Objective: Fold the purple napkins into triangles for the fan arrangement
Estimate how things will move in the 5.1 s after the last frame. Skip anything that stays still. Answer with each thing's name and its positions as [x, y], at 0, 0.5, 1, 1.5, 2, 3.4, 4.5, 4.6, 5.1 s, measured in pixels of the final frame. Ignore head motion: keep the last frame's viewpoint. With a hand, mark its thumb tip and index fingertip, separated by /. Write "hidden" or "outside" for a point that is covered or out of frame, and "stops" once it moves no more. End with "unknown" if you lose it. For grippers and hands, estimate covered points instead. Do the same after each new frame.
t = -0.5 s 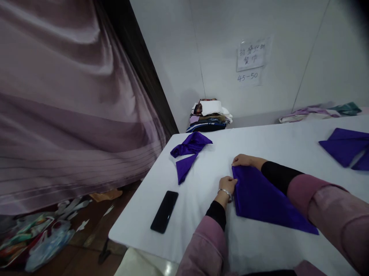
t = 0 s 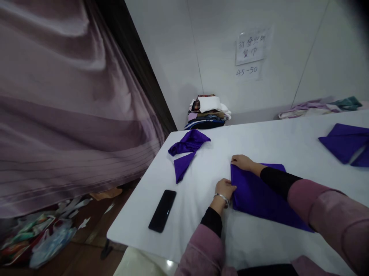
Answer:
left hand: [236, 188]/[232, 184] [234, 205]/[233, 198] [236, 208]/[242, 210] [235, 208]/[240, 210] [244, 172]/[243, 165] [287, 224]/[287, 210] [286, 216]/[287, 218] [286, 217]/[288, 219] [291, 225]/[288, 222]
right hand: [232, 163]/[231, 164] [236, 189]/[230, 179] [234, 193]/[227, 179] [230, 174]/[227, 164] [244, 166]/[242, 158] [310, 210]/[294, 198] [306, 220]/[292, 215] [307, 223]/[292, 217] [316, 234]/[297, 221]

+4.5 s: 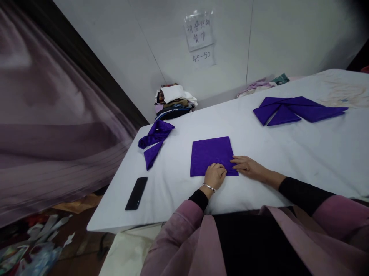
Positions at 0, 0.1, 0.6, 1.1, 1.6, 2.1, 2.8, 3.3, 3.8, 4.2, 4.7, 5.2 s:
purple napkin: [213, 156] [213, 156] [213, 157] [215, 159] [217, 164] [216, 163] stops
left hand: [226, 171]/[228, 173] [225, 172]/[228, 173] [228, 176]/[228, 175] [227, 176]/[229, 176] [210, 171]/[211, 167] [203, 176]/[197, 166] [197, 181]/[193, 171] [196, 181]/[193, 173] [197, 182]/[194, 173] [196, 182]/[194, 173] stops
right hand: [236, 170]/[231, 169] [237, 171]/[231, 171] [241, 176]/[232, 172] [237, 173]/[227, 168] [222, 161]/[224, 161] [215, 152]/[212, 149] [213, 151]/[212, 147] stops

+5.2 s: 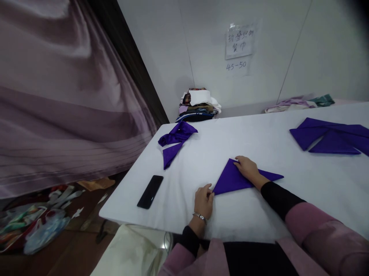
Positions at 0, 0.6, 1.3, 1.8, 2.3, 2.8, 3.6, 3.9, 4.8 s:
left hand: [211, 194]/[212, 185] [210, 197]/[212, 188] [208, 198]/[213, 196] [206, 197]/[212, 196] [206, 196]/[211, 196] [246, 209]/[246, 194] [208, 198]/[212, 197] [208, 197]/[212, 198] [210, 195]/[209, 200]

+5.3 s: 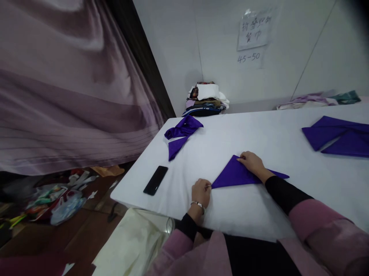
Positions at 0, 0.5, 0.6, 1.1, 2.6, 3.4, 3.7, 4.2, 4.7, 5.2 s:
left hand: [208, 188]/[211, 186] [210, 186]/[215, 187] [215, 184]/[215, 187] [213, 185]/[210, 187] [261, 196]/[245, 172] [211, 188]/[212, 187] [206, 187]/[211, 186] [246, 169]/[242, 158] [243, 171]/[245, 158] [246, 171]/[239, 158]
right hand: [238, 158]/[240, 160] [238, 158]/[241, 160] [238, 158]/[241, 160] [238, 158]/[241, 159] [238, 159]/[241, 159] [238, 159]/[241, 160] [238, 158]/[240, 160] [240, 158]/[239, 158] [235, 161]/[232, 157] [245, 162]/[244, 153]

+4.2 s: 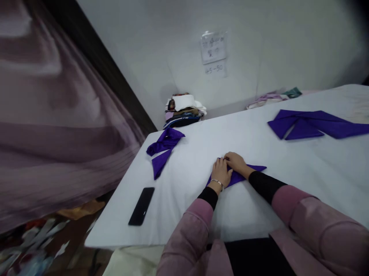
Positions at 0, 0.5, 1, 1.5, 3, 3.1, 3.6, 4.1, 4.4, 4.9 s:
left hand: [231, 170]/[226, 160] [230, 172]/[229, 160] [233, 172]/[224, 161] [233, 171]/[224, 161] [234, 172]/[224, 161] [234, 172]/[224, 161] [233, 173]/[224, 161] [228, 171]/[218, 162] [237, 185]/[224, 171] [238, 186]/[224, 171]
right hand: [225, 160]/[224, 161] [220, 164]/[217, 161] [229, 164]/[227, 155] [237, 164]/[232, 154] [244, 177]/[238, 162] [248, 175]/[243, 161] [227, 181]/[224, 164] [228, 181]/[225, 166] [228, 179]/[225, 166] [220, 175]/[216, 165]

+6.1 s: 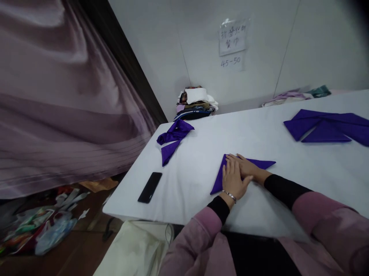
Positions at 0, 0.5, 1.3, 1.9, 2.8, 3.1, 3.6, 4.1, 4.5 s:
left hand: [249, 177]/[237, 161] [245, 168]/[229, 158] unknown
right hand: [231, 172]/[224, 162] [230, 170]/[223, 161] [229, 163]/[225, 151] [250, 157]/[245, 147] [248, 154]/[246, 146] [233, 169]/[228, 156] [231, 170]/[227, 159] [234, 170]/[227, 159] [234, 171]/[227, 160]

